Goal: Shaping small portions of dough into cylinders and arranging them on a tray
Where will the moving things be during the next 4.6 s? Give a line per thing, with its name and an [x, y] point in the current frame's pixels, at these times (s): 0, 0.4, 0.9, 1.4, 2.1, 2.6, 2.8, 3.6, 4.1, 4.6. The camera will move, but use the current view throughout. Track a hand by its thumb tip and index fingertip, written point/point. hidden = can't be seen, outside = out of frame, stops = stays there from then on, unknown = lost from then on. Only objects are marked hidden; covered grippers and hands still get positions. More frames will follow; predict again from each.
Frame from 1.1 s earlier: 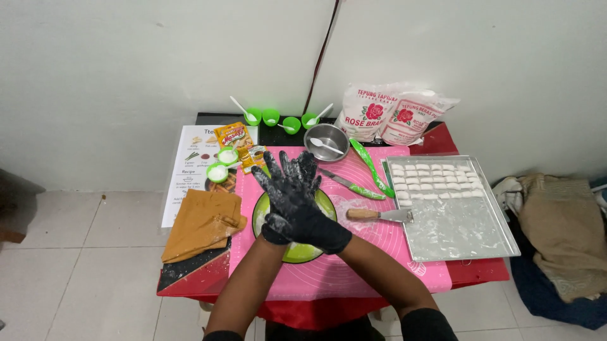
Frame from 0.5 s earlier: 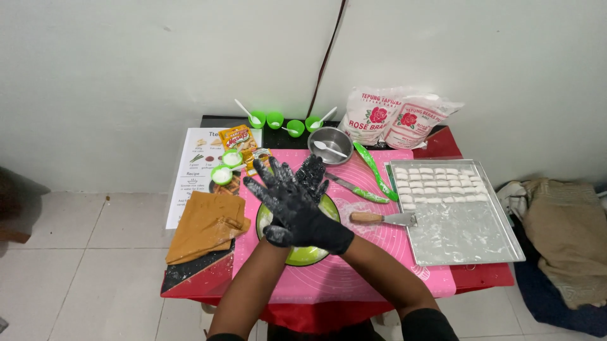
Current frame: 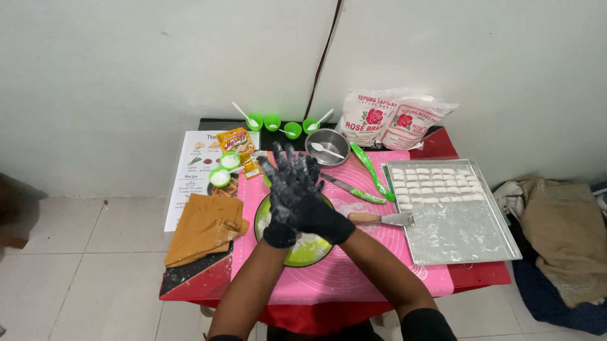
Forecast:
small white dough cylinder: hidden hidden hidden hidden [298, 198] [316, 205] [332, 206] [356, 230] [368, 243] [368, 243]
metal scraper with wooden handle: [382, 219] [382, 219] [382, 219] [382, 219] [382, 219] [382, 219] [382, 219] [382, 219] [365, 221] [392, 226]
left hand: [273, 174]/[300, 169] [274, 175]/[301, 168] [273, 175]/[302, 169] [276, 180]/[296, 170] [263, 169]/[300, 160] [269, 171]/[295, 159] [280, 170]/[303, 156] [321, 187]/[338, 184] [320, 184]/[336, 183] [318, 182]/[335, 181]
right hand: [318, 175]/[304, 149] [283, 171]/[283, 140] [266, 192]/[262, 158] [279, 178]/[274, 145] [292, 171]/[288, 145] [293, 203]/[298, 189] [308, 202]/[310, 191] [365, 251]/[362, 241] [370, 223]/[365, 213] [381, 231]/[389, 216]

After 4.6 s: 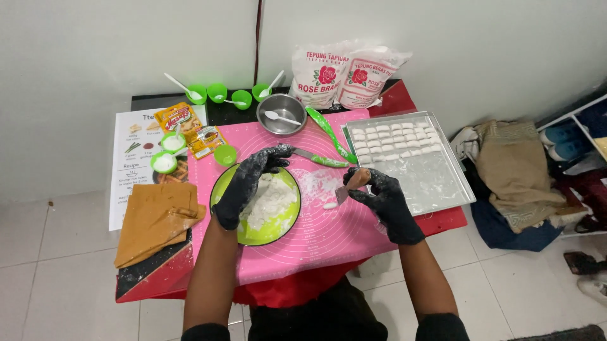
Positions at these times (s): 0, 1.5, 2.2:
metal scraper with wooden handle: [350, 187] [345, 189] [334, 195]
right hand: [339, 193]/[346, 177] [332, 195]/[340, 181] [328, 200]/[332, 186]

